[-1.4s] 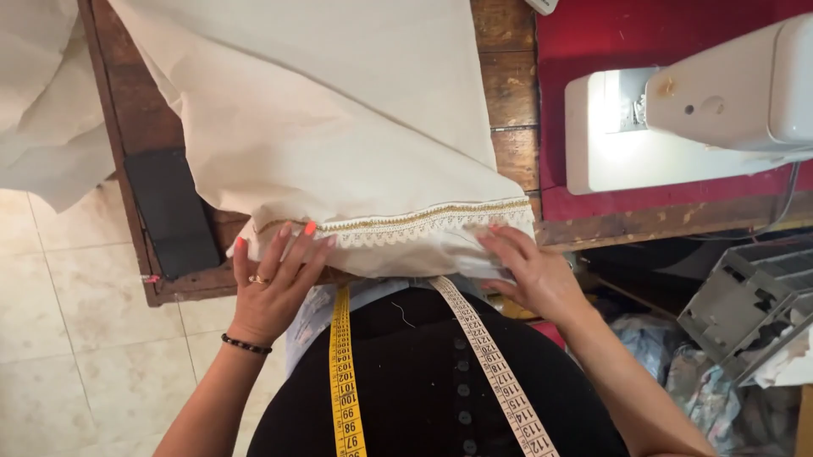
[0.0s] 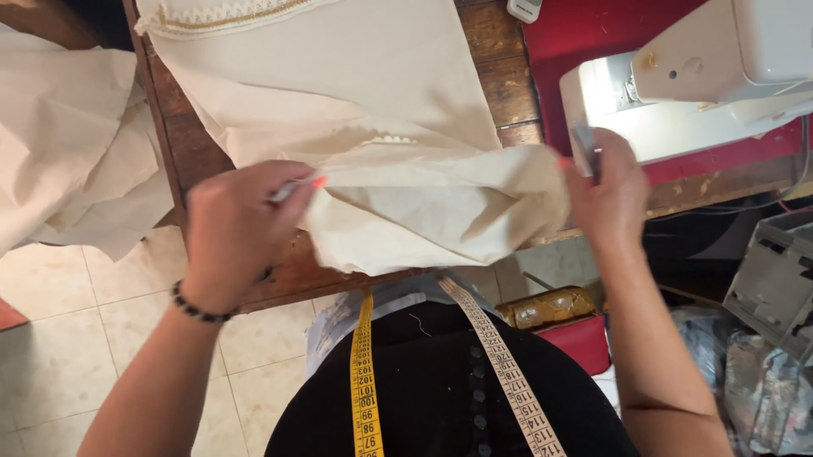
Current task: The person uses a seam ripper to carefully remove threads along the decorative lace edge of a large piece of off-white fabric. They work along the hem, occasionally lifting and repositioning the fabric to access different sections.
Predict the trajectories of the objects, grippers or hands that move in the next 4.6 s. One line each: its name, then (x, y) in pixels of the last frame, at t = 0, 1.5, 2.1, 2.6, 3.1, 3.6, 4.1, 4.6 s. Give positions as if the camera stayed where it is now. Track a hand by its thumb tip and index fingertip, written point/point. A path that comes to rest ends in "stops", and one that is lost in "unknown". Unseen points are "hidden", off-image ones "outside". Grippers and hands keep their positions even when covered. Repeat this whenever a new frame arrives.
off-white fabric with lace trim: (356, 127) (358, 139) (351, 126) (397, 102) (364, 110) (355, 149) (346, 150) (317, 132)
large silver scissors: (587, 152) (507, 202) (577, 122) (530, 84) (524, 101) stops
small blue-handled thread snips: hidden hidden hidden hidden hidden (699, 131) (448, 247) (444, 244)
left hand: (314, 179)/(312, 177) (394, 249)/(395, 245) (368, 262)/(343, 217) (442, 187)/(409, 134) (316, 226)/(300, 220) (397, 281)/(354, 275) (365, 277)/(362, 269) (363, 283)/(368, 275)
right hand: (568, 164)/(586, 136) (490, 174)/(481, 190) (569, 163)/(575, 155) (522, 117)/(539, 99) (657, 102)/(662, 100) (688, 149)/(708, 135) (415, 257)/(432, 254) (424, 256)/(443, 239)

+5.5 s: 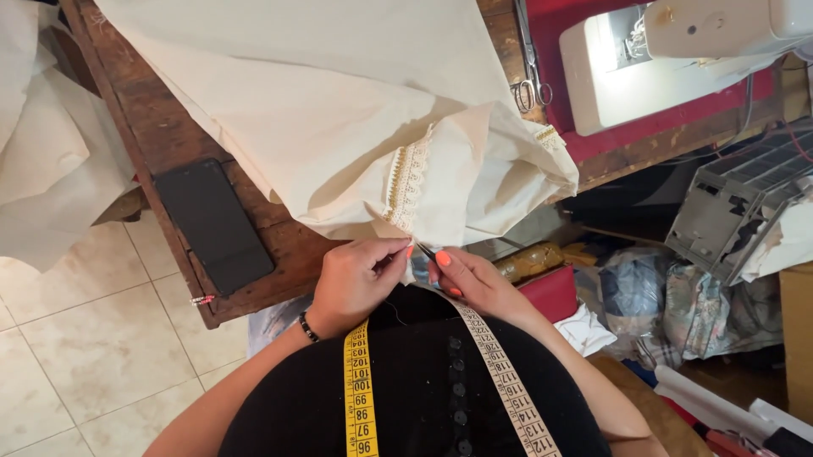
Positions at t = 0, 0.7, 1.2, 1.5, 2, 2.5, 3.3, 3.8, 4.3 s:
off-white fabric with lace trim: (356, 102) (357, 108) (329, 90) (333, 80) (336, 80) (355, 109) (360, 118) stops
small blue-handled thread snips: (428, 253) (420, 248) (413, 248) (412, 245) (408, 252) (480, 231) (467, 233) (478, 213) (477, 225)
left hand: (407, 253)/(412, 241) (401, 256)/(404, 253) (400, 260)/(400, 255) (399, 256)/(398, 253) (397, 259)/(397, 257) (393, 265)/(395, 259) (388, 268)/(382, 268) (385, 273)/(378, 270) (398, 259)/(392, 255)
right hand: (442, 252)/(433, 284) (429, 247)/(427, 280) (422, 250)/(426, 282) (422, 248)/(423, 285) (414, 253)/(423, 293) (453, 240)/(451, 220) (429, 248)/(453, 235) (444, 223)/(466, 217) (443, 239)/(460, 229)

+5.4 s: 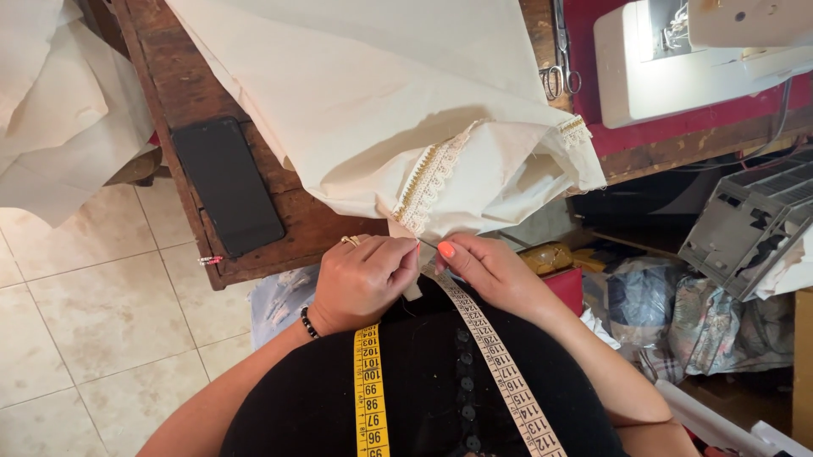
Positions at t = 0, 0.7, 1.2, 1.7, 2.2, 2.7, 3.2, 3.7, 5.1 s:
off-white fabric with lace trim: (394, 95) (391, 96) (389, 97) (388, 96) (386, 94) (396, 86) (397, 86) (396, 87) (396, 77)
small blue-handled thread snips: (432, 246) (427, 246) (419, 245) (454, 244) (461, 224) (504, 226) (447, 236) (444, 232) (443, 217)
left hand: (407, 249)/(411, 252) (408, 253)/(413, 254) (406, 255)/(407, 257) (391, 249)/(394, 250) (409, 249)/(394, 235) (418, 240)/(423, 230) (425, 239)/(428, 228) (427, 237)/(432, 227) (379, 219)/(371, 199)
right hand: (441, 241)/(448, 273) (437, 246)/(442, 267) (429, 246)/(435, 271) (432, 235)/(427, 228) (437, 220)/(435, 216) (491, 236)/(482, 221) (460, 234)/(450, 254) (457, 232)/(454, 251) (452, 221)/(445, 233)

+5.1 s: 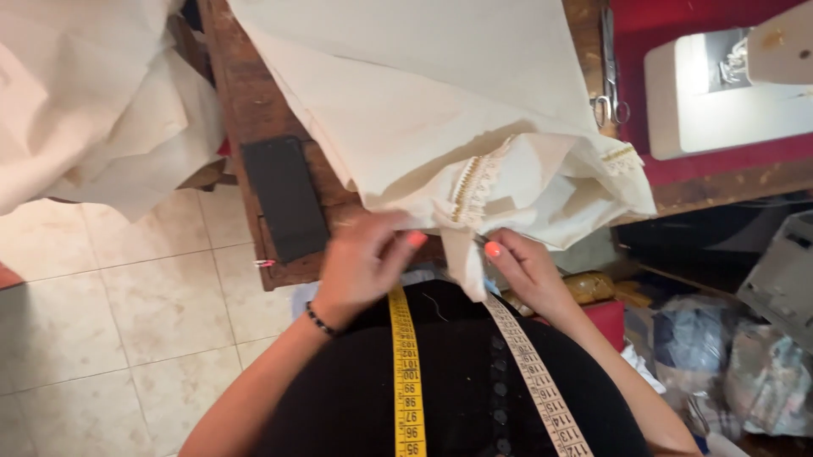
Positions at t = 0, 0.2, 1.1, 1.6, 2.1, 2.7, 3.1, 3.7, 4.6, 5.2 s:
off-white fabric with lace trim: (445, 108) (446, 108) (449, 107) (450, 115) (440, 117) (437, 118) (439, 121) (437, 123) (435, 115) (483, 72)
small blue-handled thread snips: (481, 240) (488, 236) (487, 243) (486, 249) (491, 257) (489, 265) (486, 261) (480, 259) (504, 237) (605, 162)
left hand: (421, 238)/(414, 220) (323, 190)/(256, 140) (470, 285)/(439, 258) (489, 270)/(469, 247) (465, 259)/(470, 242) (466, 263)/(474, 246) (465, 265)/(473, 250) (464, 265)/(471, 251) (458, 257)/(461, 241) (563, 182)/(570, 177)
right hand: (490, 245)/(483, 256) (498, 238)/(488, 253) (500, 243)/(487, 259) (497, 255)/(491, 266) (500, 257)/(491, 266) (494, 277)/(490, 281) (491, 273)/(488, 277) (489, 268)/(485, 280) (488, 238)/(492, 226) (580, 166)/(584, 157)

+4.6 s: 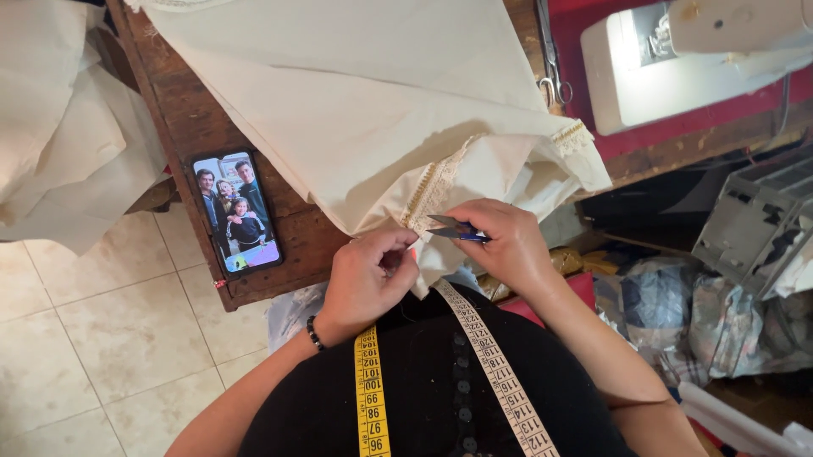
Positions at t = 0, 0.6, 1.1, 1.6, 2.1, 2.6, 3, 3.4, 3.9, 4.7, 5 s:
off-white fabric with lace trim: (375, 114) (417, 67) (456, 54) (456, 47) (455, 51) (447, 54) (444, 54) (426, 62) (425, 62) (438, 58) (436, 59)
small blue-handled thread snips: (459, 230) (547, 145) (579, 143) (551, 154) (548, 157) (541, 160) (563, 152) (543, 140) (529, 144) (510, 180) (504, 183)
left hand: (416, 255)/(417, 238) (508, 170)/(514, 164) (538, 147)/(541, 143) (537, 147)/(543, 142) (537, 147)/(542, 144) (532, 154)/(536, 152) (523, 160)/(529, 157) (490, 177)/(493, 173) (492, 173)/(495, 166) (499, 164)/(506, 162) (501, 166)/(504, 167)
right hand: (443, 232)/(445, 220) (524, 152)/(527, 143) (603, 126)/(560, 152) (567, 145)/(558, 187) (563, 147)/(553, 186) (556, 152)/(553, 192) (533, 162)/(532, 144) (520, 148)/(518, 139) (510, 151)/(507, 140) (525, 174)/(511, 204) (512, 176)/(509, 208)

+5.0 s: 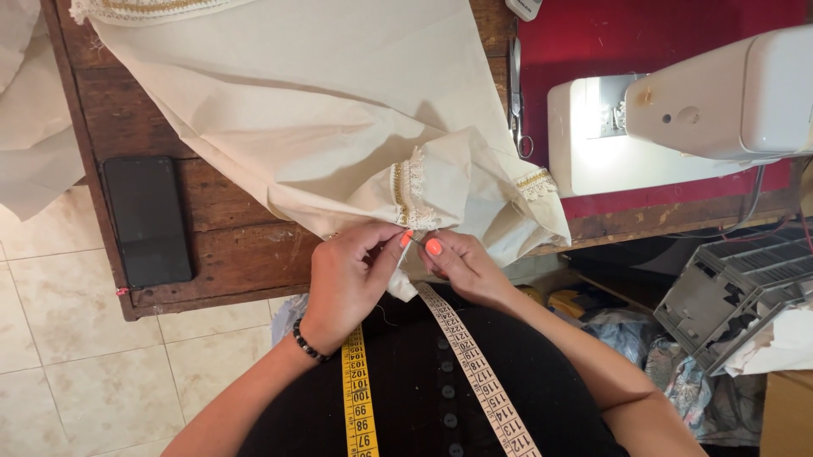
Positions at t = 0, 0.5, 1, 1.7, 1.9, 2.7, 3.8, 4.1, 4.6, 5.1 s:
off-white fabric with lace trim: (346, 112) (345, 111) (340, 116) (341, 117) (340, 118) (339, 121) (341, 126) (339, 132) stops
small blue-handled thread snips: (422, 242) (454, 231) (443, 228) (414, 246) (414, 244) (408, 242) (429, 227) (425, 237) (395, 255) (398, 252)
left hand: (403, 234)/(409, 234) (394, 247)/(400, 239) (390, 247)/(390, 233) (387, 252)/(395, 249) (388, 253)/(396, 251) (384, 255)/(391, 255) (363, 261)/(364, 257) (368, 255)/(366, 250) (368, 259)/(370, 259) (370, 258)/(373, 260)
right hand: (428, 238)/(424, 268) (418, 246)/(423, 208) (408, 232)/(415, 220) (431, 247)/(419, 275) (428, 246)/(417, 276) (416, 245)/(426, 276) (399, 231)/(400, 217) (399, 240)/(399, 227) (416, 248)/(406, 280) (416, 246)/(410, 284)

